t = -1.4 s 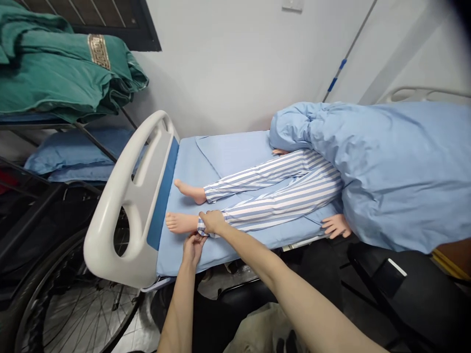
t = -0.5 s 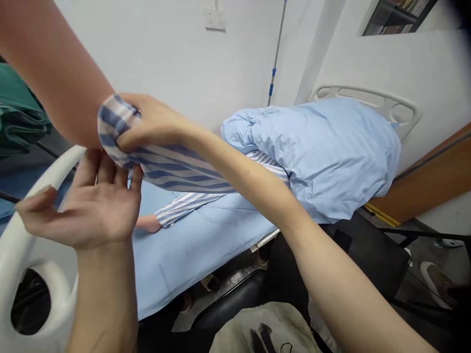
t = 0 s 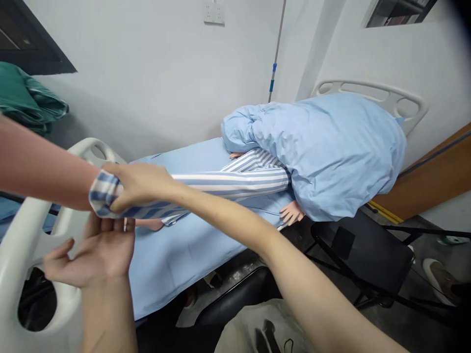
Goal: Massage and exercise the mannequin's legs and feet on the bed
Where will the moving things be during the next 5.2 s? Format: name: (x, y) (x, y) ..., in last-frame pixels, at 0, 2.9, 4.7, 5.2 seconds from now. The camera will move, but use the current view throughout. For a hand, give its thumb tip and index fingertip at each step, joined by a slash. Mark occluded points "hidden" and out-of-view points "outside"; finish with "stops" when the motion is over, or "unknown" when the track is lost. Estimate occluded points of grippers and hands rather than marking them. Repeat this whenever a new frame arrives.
mannequin's left leg in striped pajamas: (199, 183) (225, 218) (188, 176) (198, 148)
left hand: (82, 242)/(104, 214) (151, 268)/(154, 261) (59, 191)/(87, 160) (68, 146)/(101, 112)
right hand: (113, 207)/(106, 183) (160, 263)/(160, 246) unknown

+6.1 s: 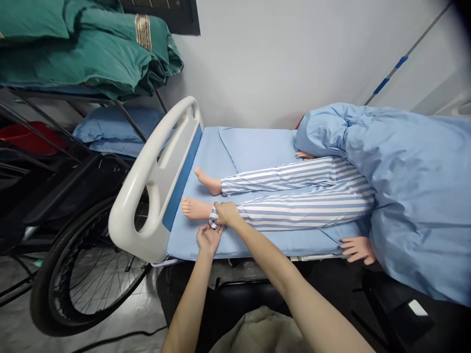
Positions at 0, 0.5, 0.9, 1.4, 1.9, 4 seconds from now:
mannequin's left leg in striped pajamas: (280, 212) (279, 211) (279, 211) (273, 211) (268, 212) (268, 212)
left hand: (208, 224)/(208, 223) (213, 223)/(212, 220) (217, 222)/(214, 223) stops
right hand: (217, 221)/(217, 208) (216, 219)/(217, 207) (219, 220)/(217, 207) (245, 234)/(240, 228) (287, 234)/(285, 233) (286, 233)/(284, 233)

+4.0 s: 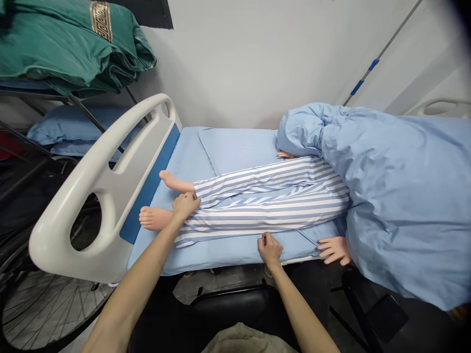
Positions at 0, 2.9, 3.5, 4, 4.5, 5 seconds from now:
mannequin's right leg in striped pajamas: hidden (248, 174) (259, 153) (264, 148) (255, 162) (252, 172)
right hand: (265, 238)/(263, 239) (275, 169)/(267, 167) (291, 165)/(280, 159) (298, 165)/(285, 158) (292, 167)/(279, 159) (290, 172)/(278, 165)

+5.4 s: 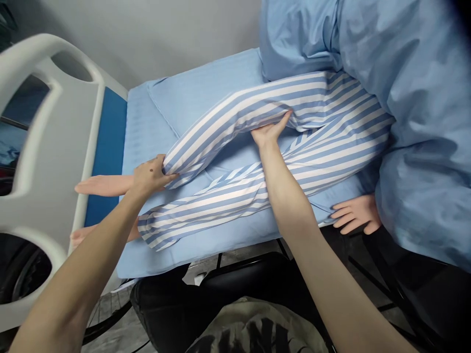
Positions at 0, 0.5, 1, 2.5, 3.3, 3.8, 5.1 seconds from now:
mannequin's right leg in striped pajamas: (234, 115) (243, 74) (243, 74) (236, 105) (250, 73) (237, 108) (233, 136)
left hand: (177, 173)/(166, 160) (196, 163)/(181, 149) (197, 164)/(185, 151) (181, 174)/(174, 161) (199, 173)/(191, 160) (173, 177)/(167, 163) (180, 222)/(179, 202)
right hand: (289, 111)/(270, 105) (304, 93)/(287, 100) (301, 90)/(278, 89) (276, 108)/(269, 107) (295, 98)/(285, 96) (278, 104)/(270, 108) (256, 124)/(254, 124)

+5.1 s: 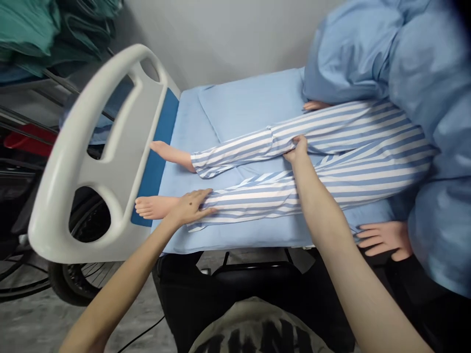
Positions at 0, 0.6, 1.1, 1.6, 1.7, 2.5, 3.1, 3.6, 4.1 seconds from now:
mannequin's left leg in striped pajamas: (272, 198) (273, 198) (273, 194) (272, 190) (274, 190) (288, 186) (290, 185) (276, 191) (275, 191)
left hand: (212, 208)/(213, 192) (201, 210)/(209, 197) unknown
right hand: (293, 135)/(290, 135) (322, 191)/(312, 183) (287, 218)/(276, 218) (328, 203)/(324, 192) (337, 203)/(329, 191) (387, 214)/(366, 191) (383, 215)/(369, 193) (328, 207)/(326, 191) (329, 207)/(327, 194)

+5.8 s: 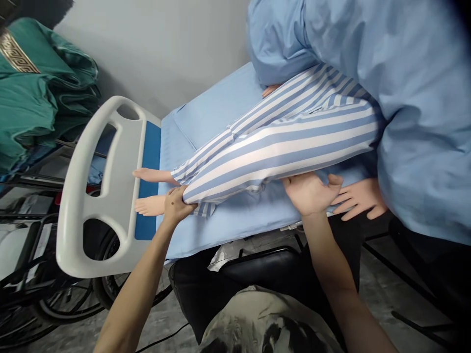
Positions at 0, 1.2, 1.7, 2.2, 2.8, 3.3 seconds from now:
mannequin's left leg in striped pajamas: (259, 157) (252, 182) (261, 160) (277, 129) (275, 142) (261, 165)
left hand: (194, 201)/(194, 186) (188, 218)/(187, 206) (187, 213)/(187, 198) (216, 199)/(204, 178) (215, 201)/(211, 190) unknown
right hand: (329, 170)/(313, 154) (300, 185)/(295, 174) (341, 173)/(327, 150) (364, 160)/(348, 131) (352, 165)/(343, 142) (322, 172)/(316, 159)

